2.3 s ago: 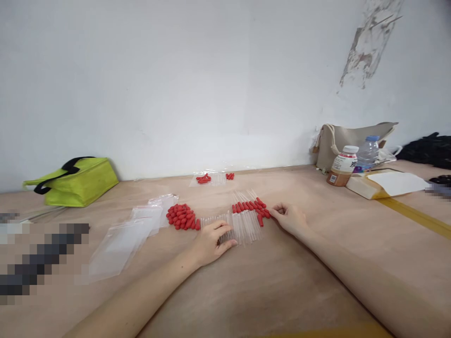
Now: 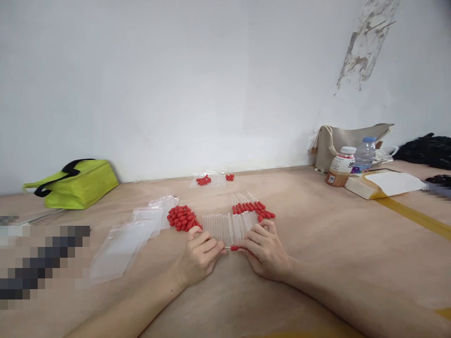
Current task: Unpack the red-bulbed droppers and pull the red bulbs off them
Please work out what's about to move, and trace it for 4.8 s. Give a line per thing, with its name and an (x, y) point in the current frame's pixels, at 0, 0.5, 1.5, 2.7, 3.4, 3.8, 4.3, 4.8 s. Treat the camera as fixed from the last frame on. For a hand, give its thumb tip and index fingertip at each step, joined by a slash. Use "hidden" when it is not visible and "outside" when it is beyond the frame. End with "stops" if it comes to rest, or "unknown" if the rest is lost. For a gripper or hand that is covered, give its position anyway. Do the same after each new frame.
red rubber bulb: (235, 248) (253, 232) (269, 216) stops
clear glass dropper tube: (226, 248) (214, 232) (223, 225) hidden hidden hidden hidden hidden
red rubber bulb: (261, 205) (261, 205) (261, 205) (263, 204) (247, 236) (244, 242) (276, 201) (270, 209)
clear glass dropper tube: hidden hidden hidden (254, 198) (236, 237) (234, 243) (215, 213) (221, 222)
left hand: (223, 248)/(224, 248) (210, 237)/(212, 236) (229, 236)/(232, 226) (219, 232)/(218, 214) (228, 239)/(236, 232) (224, 241)/(227, 242) (210, 222)/(218, 213) (220, 227)/(224, 226)
right hand: (241, 246)/(239, 248) (257, 233)/(251, 233) (268, 218)/(268, 217) (257, 198)/(264, 201) (249, 235)/(244, 233) (252, 240)/(249, 241) (275, 203)/(275, 201) (271, 208)/(273, 211)

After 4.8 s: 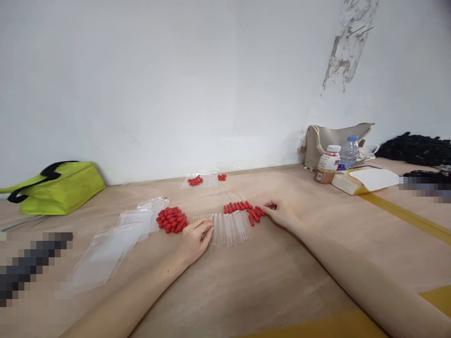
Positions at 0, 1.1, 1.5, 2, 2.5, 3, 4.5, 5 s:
red rubber bulb: (248, 205) (249, 199) (248, 231) (233, 249) (254, 211) (262, 200) hidden hidden
clear glass dropper tube: hidden (242, 190) (227, 229) (224, 249) (205, 223) (204, 219) hidden hidden
red rubber bulb: hidden hidden (246, 204) (246, 204) (246, 204) (246, 204) (247, 204) (247, 227)
clear glass dropper tube: hidden hidden hidden (238, 197) (238, 197) (238, 197) (237, 197) (231, 224)
left hand: (210, 228)/(214, 227) (200, 225)/(203, 222) (211, 235)/(215, 220) (217, 247)/(221, 249) (196, 230)/(203, 222) (199, 224)/(205, 223) (213, 249)/(206, 215) (210, 242)/(200, 211)
right hand: (261, 207)/(264, 210) (246, 198)/(248, 198) (246, 233)/(245, 234) (235, 249)/(235, 249) (258, 211)/(251, 210) (260, 205)/(260, 204) (244, 204)/(250, 206) (249, 225)/(246, 220)

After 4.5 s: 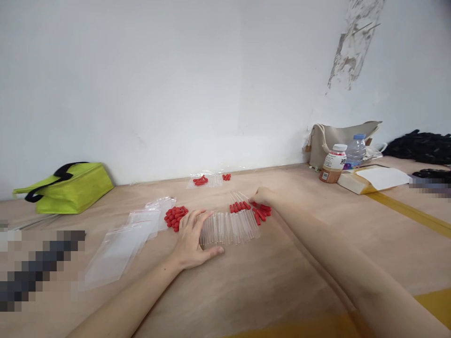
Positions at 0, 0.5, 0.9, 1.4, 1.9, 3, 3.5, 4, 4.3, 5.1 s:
red rubber bulb: (254, 203) (257, 224) (239, 249) (241, 254) (274, 195) (272, 202) hidden hidden hidden hidden
clear glass dropper tube: (244, 196) (241, 222) (231, 250) (233, 254) (207, 211) (209, 222) hidden hidden hidden hidden
red rubber bulb: (247, 206) (247, 206) (247, 206) (247, 206) (247, 206) (247, 206) (247, 204) (249, 197) (250, 219) (241, 253)
clear glass dropper tube: hidden hidden hidden hidden hidden hidden (239, 196) (240, 189) (234, 217) (233, 253)
left hand: (221, 246)/(213, 214) (218, 240)/(208, 210) (227, 250)/(232, 248) (225, 255)/(229, 256) (201, 222)/(209, 210) (210, 250)/(210, 217) (217, 255)/(215, 223) (213, 235)/(213, 216) (210, 231)/(211, 216) (225, 252)/(229, 254)
right hand: (250, 203)/(256, 204) (257, 223)/(253, 218) (241, 249)/(237, 248) (247, 252)/(246, 255) (274, 198)/(271, 193) (271, 200)/(271, 204) (248, 202)/(253, 205) (246, 194)/(252, 199) (255, 217)/(254, 221) (245, 252)/(249, 253)

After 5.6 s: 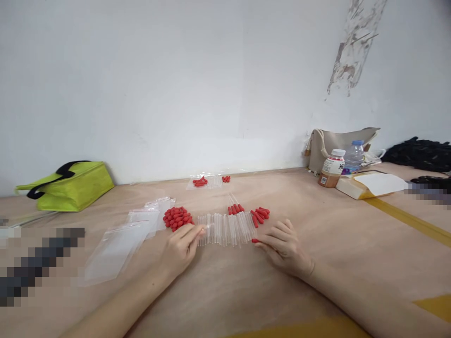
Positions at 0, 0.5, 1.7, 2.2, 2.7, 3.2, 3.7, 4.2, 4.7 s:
red rubber bulb: (256, 241) (265, 195) (262, 208) hidden hidden hidden hidden hidden hidden
clear glass dropper tube: (206, 228) (198, 221) (202, 226) hidden hidden hidden hidden hidden hidden
red rubber bulb: (240, 207) (240, 207) (240, 207) (241, 207) (245, 200) (244, 238) (241, 250) (270, 194) (255, 200)
clear glass dropper tube: hidden hidden (235, 199) (234, 199) (236, 193) (234, 238) (233, 250) (200, 213) (203, 218)
left hand: (201, 234)/(208, 228) (197, 222)/(202, 222) (212, 246)/(210, 220) (203, 241)/(204, 215) (200, 231)/(201, 214) (230, 240)/(234, 236) (224, 250)/(230, 252) (195, 224)/(202, 215) (201, 227)/(207, 220)
right hand: (259, 241)/(253, 239) (265, 198)/(268, 197) (264, 204)/(262, 205) (238, 209)/(247, 209) (246, 200)/(249, 204) (244, 240)/(242, 235) (249, 250)/(245, 251) (270, 197)/(265, 195) (255, 202)/(257, 203)

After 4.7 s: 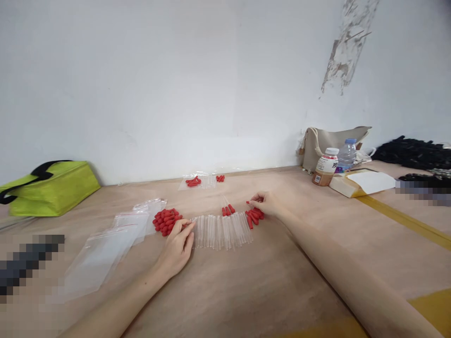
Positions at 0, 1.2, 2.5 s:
red rubber bulb: (232, 208) (231, 209) (230, 256)
clear glass dropper tube: hidden (226, 200) (222, 254)
left hand: (193, 232)/(199, 224) (190, 230)/(193, 220) (217, 255)/(220, 256)
right hand: (250, 203)/(252, 204) (232, 209)/(234, 209) (233, 255)/(235, 253)

